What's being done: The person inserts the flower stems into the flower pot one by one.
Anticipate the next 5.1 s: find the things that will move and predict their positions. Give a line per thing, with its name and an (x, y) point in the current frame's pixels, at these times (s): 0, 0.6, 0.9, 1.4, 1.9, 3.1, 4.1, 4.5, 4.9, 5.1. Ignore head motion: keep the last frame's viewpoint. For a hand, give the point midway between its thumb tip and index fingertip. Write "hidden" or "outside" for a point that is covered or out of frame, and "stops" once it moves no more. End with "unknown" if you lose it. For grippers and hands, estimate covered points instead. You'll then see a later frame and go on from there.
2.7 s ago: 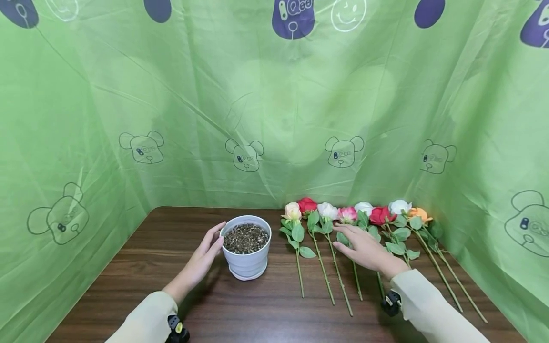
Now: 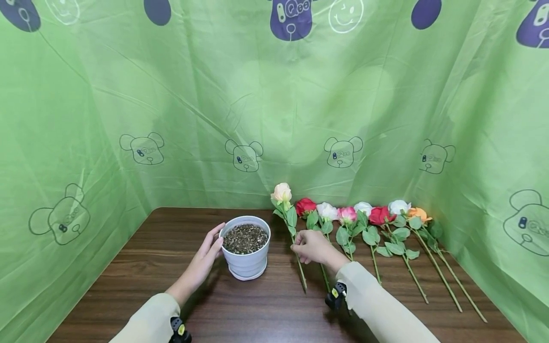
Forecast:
peach rose: (289, 218) (284, 191) (276, 177) (264, 157) (258, 167) (232, 182) stops
right hand: (293, 250) (286, 227) (277, 216) (261, 201) (246, 203) (229, 216) (228, 221) stops

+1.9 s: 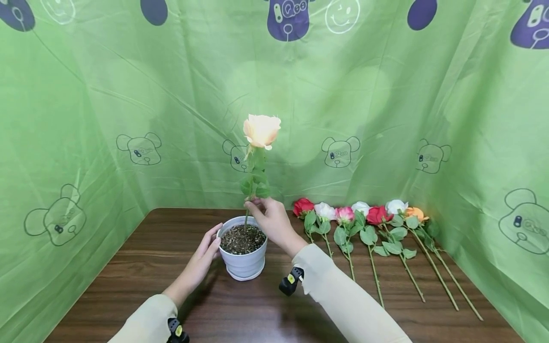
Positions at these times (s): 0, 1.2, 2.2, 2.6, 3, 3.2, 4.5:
peach rose: (256, 167) (229, 182) (229, 183) (230, 183) (232, 184) (231, 184) (226, 182)
right hand: (244, 203) (227, 216) (226, 221) stops

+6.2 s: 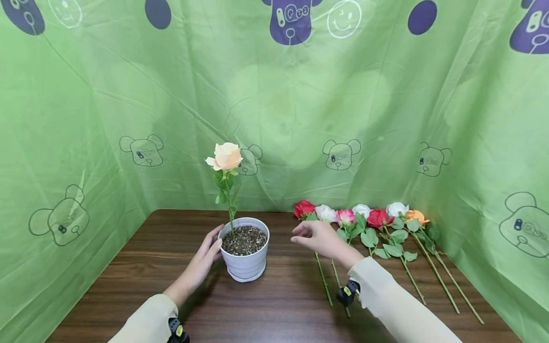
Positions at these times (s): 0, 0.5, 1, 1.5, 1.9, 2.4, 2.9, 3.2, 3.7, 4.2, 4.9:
red rose: (308, 217) (308, 217) (308, 217) (308, 217) (310, 234) (308, 231) (303, 218) (304, 203) (293, 186) (289, 169) (271, 138)
right hand: (291, 239) (308, 254) (317, 267) (317, 270) (319, 271) (317, 270) (315, 261) (312, 249) (301, 236) (288, 221) (264, 194)

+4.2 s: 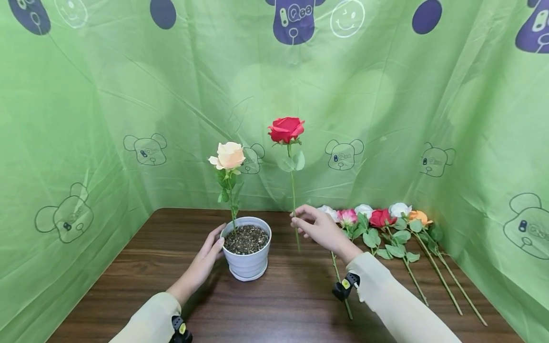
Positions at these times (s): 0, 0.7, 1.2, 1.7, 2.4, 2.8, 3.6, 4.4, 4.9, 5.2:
red rose: (292, 169) (274, 137) (263, 150) (255, 158) (250, 161) (249, 163) (242, 169) (242, 168) (236, 170) (238, 172)
right hand: (290, 220) (266, 193) (254, 198) (248, 204) (243, 205) (243, 207) (241, 215) (241, 218) stops

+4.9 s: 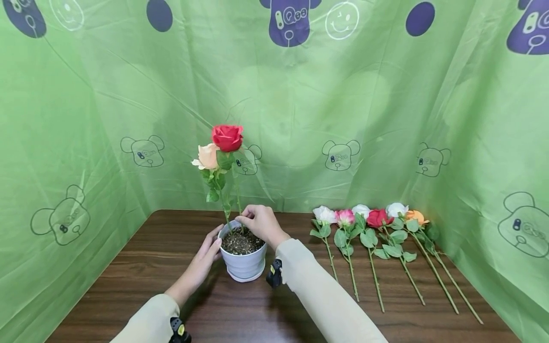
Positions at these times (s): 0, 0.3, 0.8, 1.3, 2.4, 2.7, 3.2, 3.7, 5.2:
red rose: (233, 171) (235, 173) (238, 173) (238, 174) (239, 172) (240, 173) (244, 174) (240, 174) (247, 172)
right hand: (236, 221) (237, 221) (239, 222) (239, 223) (238, 221) (239, 220) (239, 222) (238, 224) (245, 211)

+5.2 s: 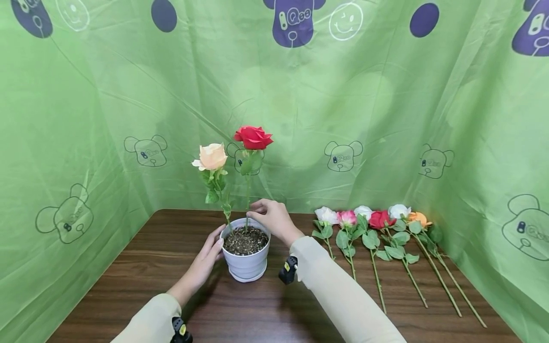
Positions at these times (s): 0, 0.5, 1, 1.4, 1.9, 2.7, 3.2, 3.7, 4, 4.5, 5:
white rose: (329, 243) (329, 243) (329, 243) (329, 243) (329, 243) (329, 243) (326, 238) (325, 226) (324, 214) (322, 190) (318, 174)
right hand: (247, 211) (263, 215) (287, 226) (306, 242) (325, 265) (334, 275) (335, 274) (333, 265) (331, 255) (324, 239) (313, 225)

